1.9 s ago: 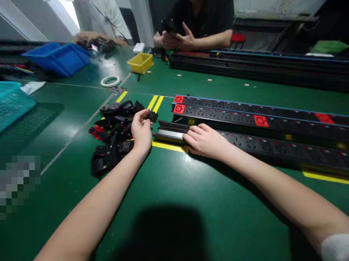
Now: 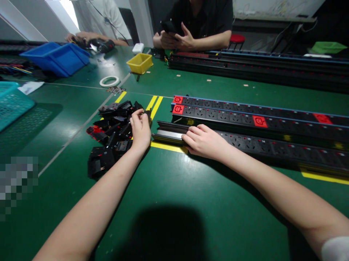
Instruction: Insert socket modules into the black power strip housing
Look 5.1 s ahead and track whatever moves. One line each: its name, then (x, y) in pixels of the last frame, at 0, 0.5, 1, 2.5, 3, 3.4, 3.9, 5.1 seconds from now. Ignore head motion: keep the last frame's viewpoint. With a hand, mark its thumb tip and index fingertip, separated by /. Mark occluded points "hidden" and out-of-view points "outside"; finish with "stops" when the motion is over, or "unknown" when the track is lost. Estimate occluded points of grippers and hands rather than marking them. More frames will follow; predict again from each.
black socket module: (146, 116) (142, 114) (144, 119) (154, 128) (155, 127) (156, 128) (162, 129) (175, 135)
left hand: (144, 116)/(142, 111) (129, 111)/(137, 108) (153, 118)/(143, 113) (153, 118)/(157, 118) (150, 119)/(154, 119) (152, 118)/(156, 119) (159, 120)/(162, 121) (175, 133)/(177, 134)
right hand: (187, 143)/(187, 141) (188, 143)/(187, 141) (189, 144)/(188, 141) (188, 143)/(187, 141) (189, 143)/(188, 141) (186, 144)/(184, 125) (187, 144)/(184, 124) (188, 144)/(179, 126)

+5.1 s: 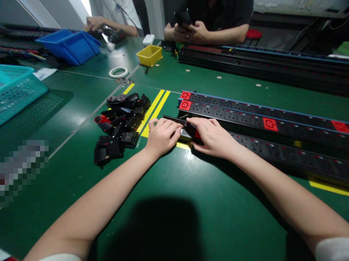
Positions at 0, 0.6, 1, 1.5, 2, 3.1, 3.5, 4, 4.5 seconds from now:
black socket module: (181, 130) (189, 131) hidden hidden hidden hidden hidden hidden hidden
left hand: (180, 129)/(182, 130) (163, 115)/(167, 122) (165, 116)/(167, 123) (164, 115)/(168, 122) (159, 114)/(165, 121) (157, 112)/(159, 120) (157, 111)/(161, 114) (167, 117)/(164, 109) (151, 117)/(148, 106)
right hand: (193, 141)/(186, 122) (192, 145)/(184, 125) (190, 149)/(180, 132) (190, 145)/(187, 135) stops

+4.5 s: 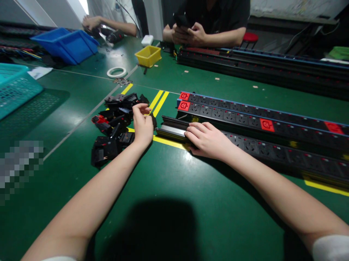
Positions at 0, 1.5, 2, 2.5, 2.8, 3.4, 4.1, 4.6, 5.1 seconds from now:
black socket module: (153, 121) (150, 112) (154, 119) (155, 121) (157, 121) (159, 123) (161, 123) (164, 124) (167, 125)
left hand: (150, 117)/(147, 106) (147, 109)/(145, 104) (147, 110)/(155, 112) (148, 111)/(156, 114) (149, 112)/(156, 114) (156, 113)/(162, 116) (157, 116)/(161, 115) (161, 118)/(162, 114) (163, 120)/(159, 122)
right hand: (190, 144)/(187, 136) (190, 144)/(187, 136) (190, 145)/(187, 136) (190, 145)/(187, 137) (190, 146)/(186, 137) (190, 142)/(189, 118) stops

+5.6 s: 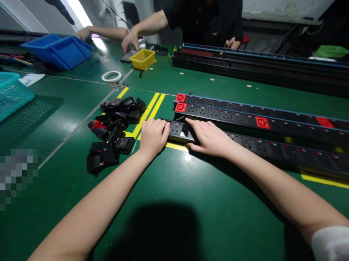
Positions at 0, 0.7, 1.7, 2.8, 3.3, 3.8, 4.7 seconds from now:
black socket module: (176, 129) (183, 132) (185, 131) hidden hidden hidden hidden
left hand: (169, 124)/(167, 131) (185, 142)/(178, 125) (159, 113)/(162, 123) (161, 115)/(164, 125) (153, 114)/(158, 121) (150, 113)/(157, 120) (144, 111)/(150, 112)
right hand: (189, 143)/(186, 120) (188, 143)/(185, 120) (189, 153)/(173, 137) (188, 153)/(177, 135) stops

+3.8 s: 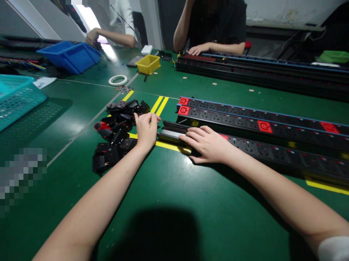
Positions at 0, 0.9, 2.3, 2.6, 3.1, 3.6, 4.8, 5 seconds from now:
black socket module: hidden hidden (158, 123) (158, 122) (157, 120) (156, 119) (152, 116) (153, 119)
left hand: (154, 115)/(160, 122) (148, 113)/(154, 115) (150, 120)/(156, 114) (159, 120)/(156, 116) (157, 122)/(149, 116) (156, 121)/(150, 115) (147, 112)/(147, 107) (149, 112)/(149, 108)

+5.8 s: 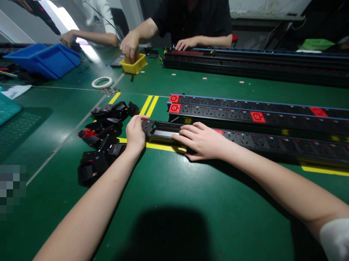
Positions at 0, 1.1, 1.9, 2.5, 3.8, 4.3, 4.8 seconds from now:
black socket module: (147, 128) (148, 128) (151, 129) (158, 130) (177, 132) (177, 132) (180, 133)
left hand: (140, 119)/(148, 120) (140, 118)/(146, 120) (144, 113)/(153, 121) (155, 124)/(148, 126) (183, 141)/(173, 127) (158, 119)/(168, 125) (139, 108)/(152, 118)
right hand: (184, 153)/(172, 136) (184, 153)/(173, 137) (185, 144)/(178, 124) (185, 144)/(179, 123) (185, 144)/(181, 122) (186, 144)/(176, 124) (186, 153)/(168, 138)

